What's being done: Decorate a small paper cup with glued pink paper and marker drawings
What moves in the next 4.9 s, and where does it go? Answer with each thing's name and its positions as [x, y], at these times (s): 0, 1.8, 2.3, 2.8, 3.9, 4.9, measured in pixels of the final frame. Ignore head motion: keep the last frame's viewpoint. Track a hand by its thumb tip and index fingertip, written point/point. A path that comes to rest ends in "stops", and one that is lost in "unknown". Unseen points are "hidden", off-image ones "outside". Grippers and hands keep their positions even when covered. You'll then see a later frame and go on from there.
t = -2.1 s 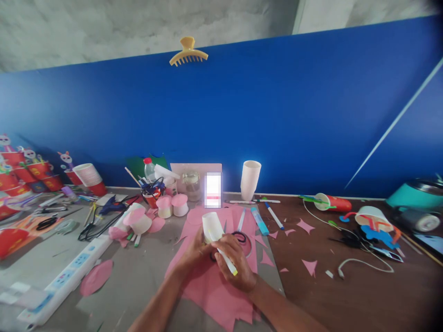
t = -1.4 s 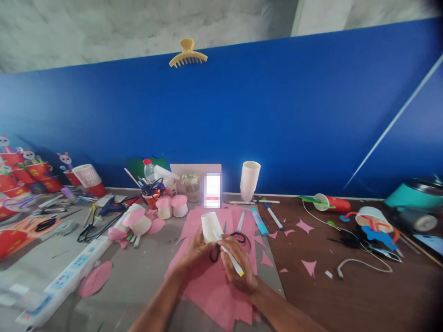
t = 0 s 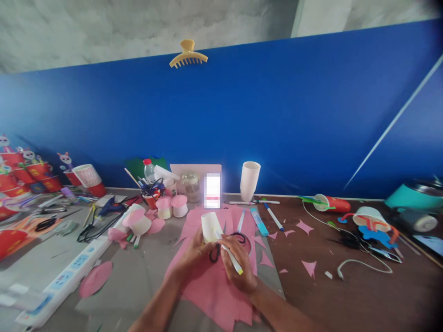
right hand: [225, 250]/[217, 243] [220, 254]/[213, 244] stops

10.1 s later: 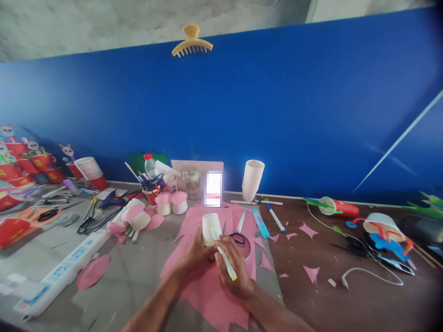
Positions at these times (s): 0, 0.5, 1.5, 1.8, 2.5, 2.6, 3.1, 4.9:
white marker with yellow end: [226, 261] [226, 261] [224, 264] [224, 265] [225, 266] [226, 265] [224, 265] [223, 196]
right hand: [220, 253]/[213, 245] [220, 253]/[213, 245] [217, 257]/[210, 248] [217, 257]/[209, 248] [219, 258]/[211, 250] [219, 256]/[211, 249] [218, 257]/[209, 249] [222, 200]/[216, 192]

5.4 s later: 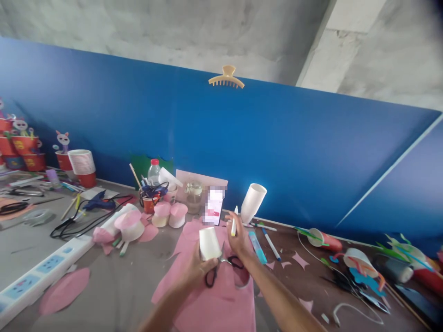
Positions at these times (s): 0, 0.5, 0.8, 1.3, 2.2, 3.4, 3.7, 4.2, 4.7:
white marker with yellow end: [235, 221] [247, 272] [239, 279] [237, 284] [240, 285] [236, 288] [236, 288] [235, 289] [238, 288]
left hand: [219, 257]/[214, 248] [226, 261]/[220, 259] [224, 261]/[216, 251] [225, 263]/[215, 252] [227, 263]/[218, 254] [223, 265]/[215, 253] [224, 266]/[216, 253] [223, 267]/[218, 255] [224, 262]/[215, 251]
right hand: [229, 223]/[227, 212] [247, 270]/[231, 258] [235, 277]/[229, 262] [231, 280]/[227, 265] [232, 280]/[228, 265] [229, 282]/[223, 269] [229, 281]/[224, 268] [226, 283]/[221, 269] [231, 283]/[227, 264]

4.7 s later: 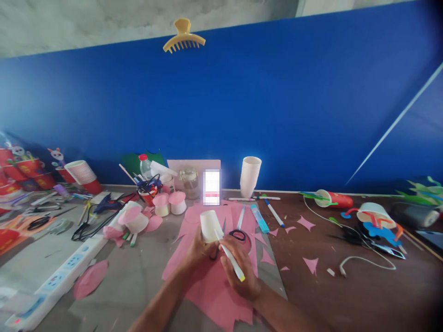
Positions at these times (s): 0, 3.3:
white marker with yellow end: [232, 260] [232, 244]
right hand: [226, 257]/[219, 241] [226, 249]/[223, 231]

